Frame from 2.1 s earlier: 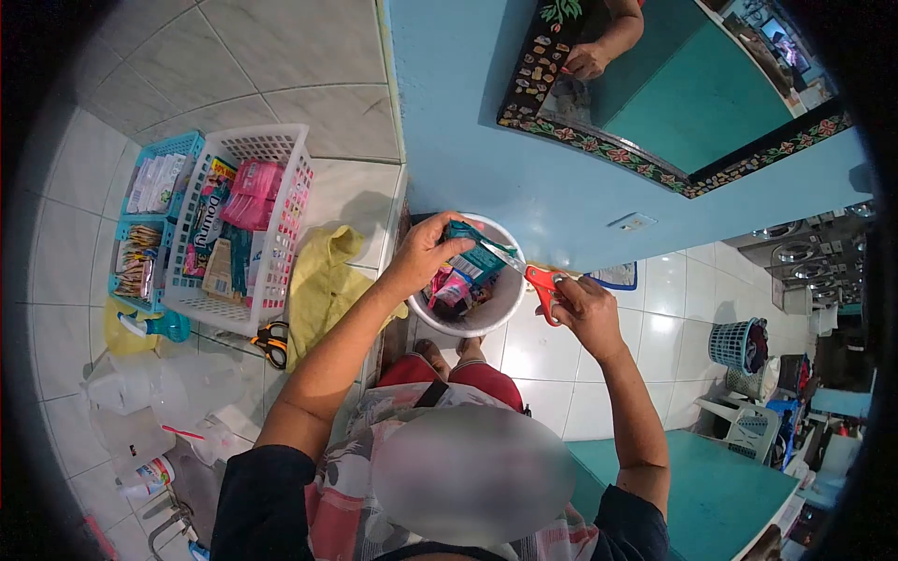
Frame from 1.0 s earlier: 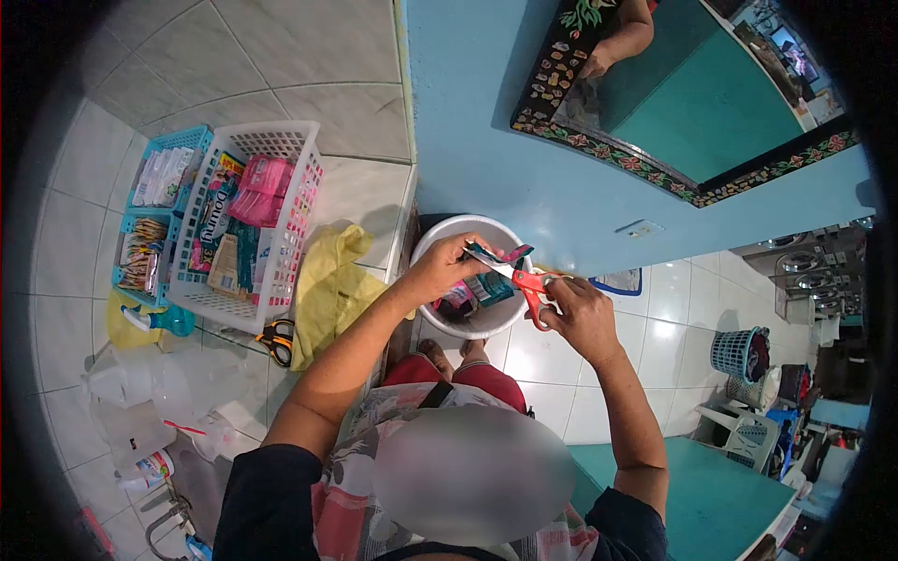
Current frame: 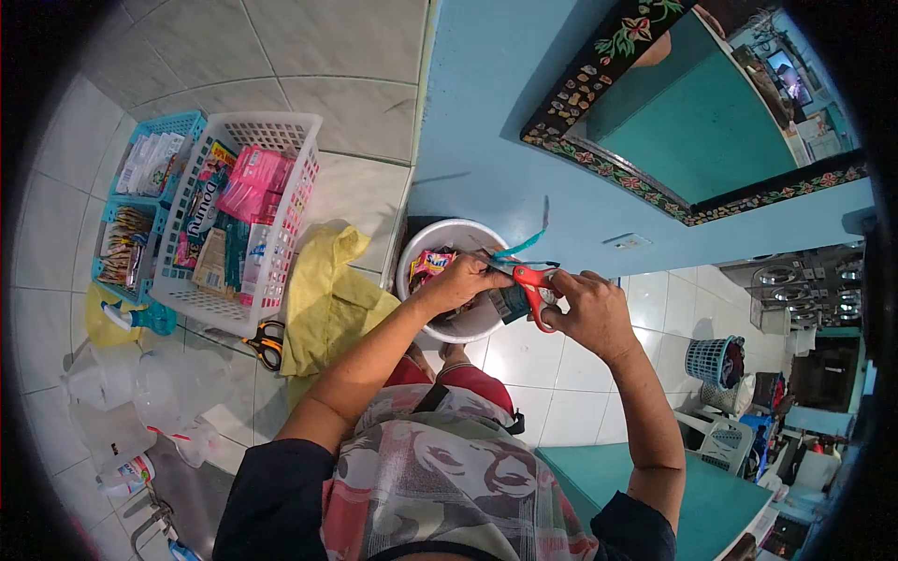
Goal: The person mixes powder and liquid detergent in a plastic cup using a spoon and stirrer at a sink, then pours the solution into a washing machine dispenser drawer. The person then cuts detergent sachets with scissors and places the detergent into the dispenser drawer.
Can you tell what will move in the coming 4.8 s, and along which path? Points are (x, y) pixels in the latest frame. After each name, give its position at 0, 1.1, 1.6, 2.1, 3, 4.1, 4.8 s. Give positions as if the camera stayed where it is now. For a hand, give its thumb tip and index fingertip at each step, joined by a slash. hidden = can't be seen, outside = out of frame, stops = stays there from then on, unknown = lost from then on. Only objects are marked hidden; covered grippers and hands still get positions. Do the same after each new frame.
red-handled scissors: (523, 278) (378, 205) (365, 210) (365, 210) (365, 210) hidden hidden
teal detergent sachet: (507, 292) (439, 303) (422, 289) (478, 278) (740, 357) (799, 337) (809, 321)
left hand: (509, 284)/(516, 271) (436, 292)/(436, 287) (420, 279)/(418, 273) (477, 271)/(478, 265) (743, 350)/(745, 345) (801, 333)/(801, 331) (810, 319)/(810, 318)
right hand: (552, 308)/(554, 286) (401, 211)/(401, 197) (411, 194)/(404, 188) (544, 313)/(539, 308) (722, 361)/(721, 345) (786, 342)/(788, 333) (800, 328)/(801, 322)

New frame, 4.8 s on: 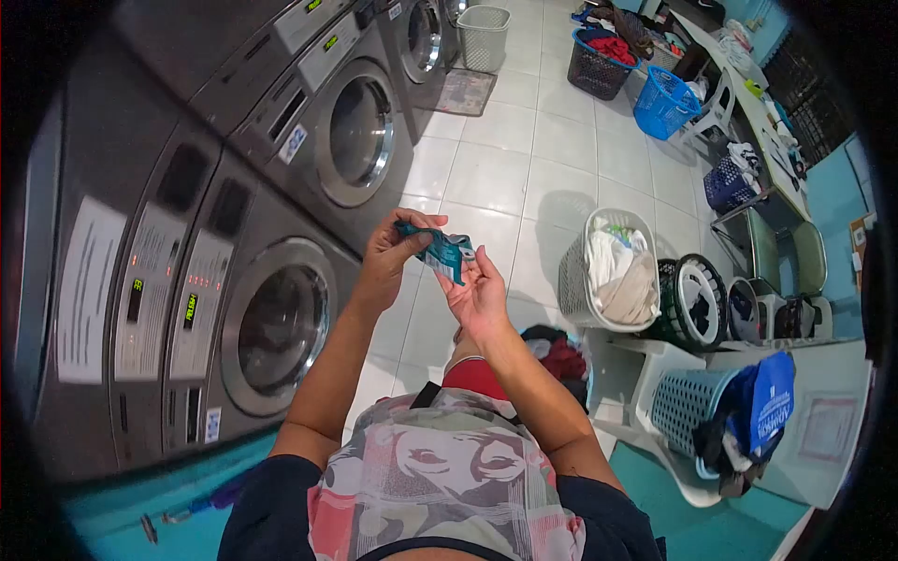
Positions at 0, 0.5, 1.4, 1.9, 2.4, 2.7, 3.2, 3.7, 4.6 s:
teal detergent sachet: (441, 251) (512, 45) outside outside outside outside outside outside hidden
left hand: (428, 237)/(424, 230) (505, 38)/(502, 37) outside outside outside outside outside stops
right hand: (483, 247)/(454, 240) (527, 70)/(507, 65) outside outside outside outside outside outside outside

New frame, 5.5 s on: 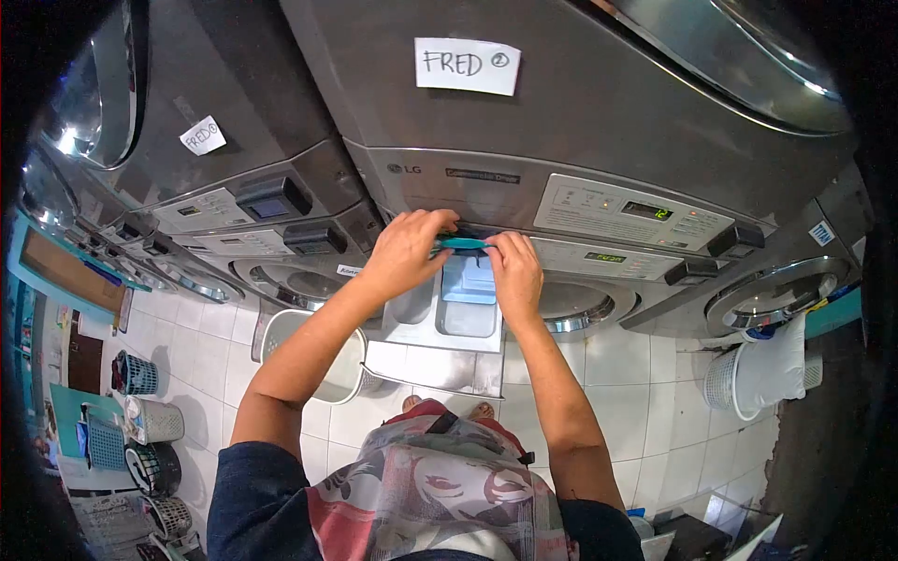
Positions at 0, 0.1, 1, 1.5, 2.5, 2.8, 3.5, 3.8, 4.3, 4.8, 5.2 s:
teal detergent sachet: (462, 244) (463, 245) (465, 239) (476, 248) (492, 246) (490, 248) (485, 242) (478, 242) (476, 240) stops
left hand: (448, 254)/(456, 220) (441, 251)/(450, 224) (445, 244)/(441, 234) (472, 262)/(474, 247) (490, 247)/(509, 243) (492, 244)/(513, 238) (491, 242)/(509, 240) (488, 240)/(508, 233) (484, 239)/(500, 236) (495, 234)/(501, 235) (487, 234)/(493, 235)
right hand: (490, 250)/(491, 245) (491, 252)/(493, 245) (479, 241)/(485, 233) (481, 245)/(492, 235) (490, 254)/(508, 245) (491, 251)/(493, 243) (484, 243)/(497, 247) (484, 248)/(485, 241) (479, 248)/(508, 255) (480, 252)/(501, 257) (475, 252)/(493, 257)

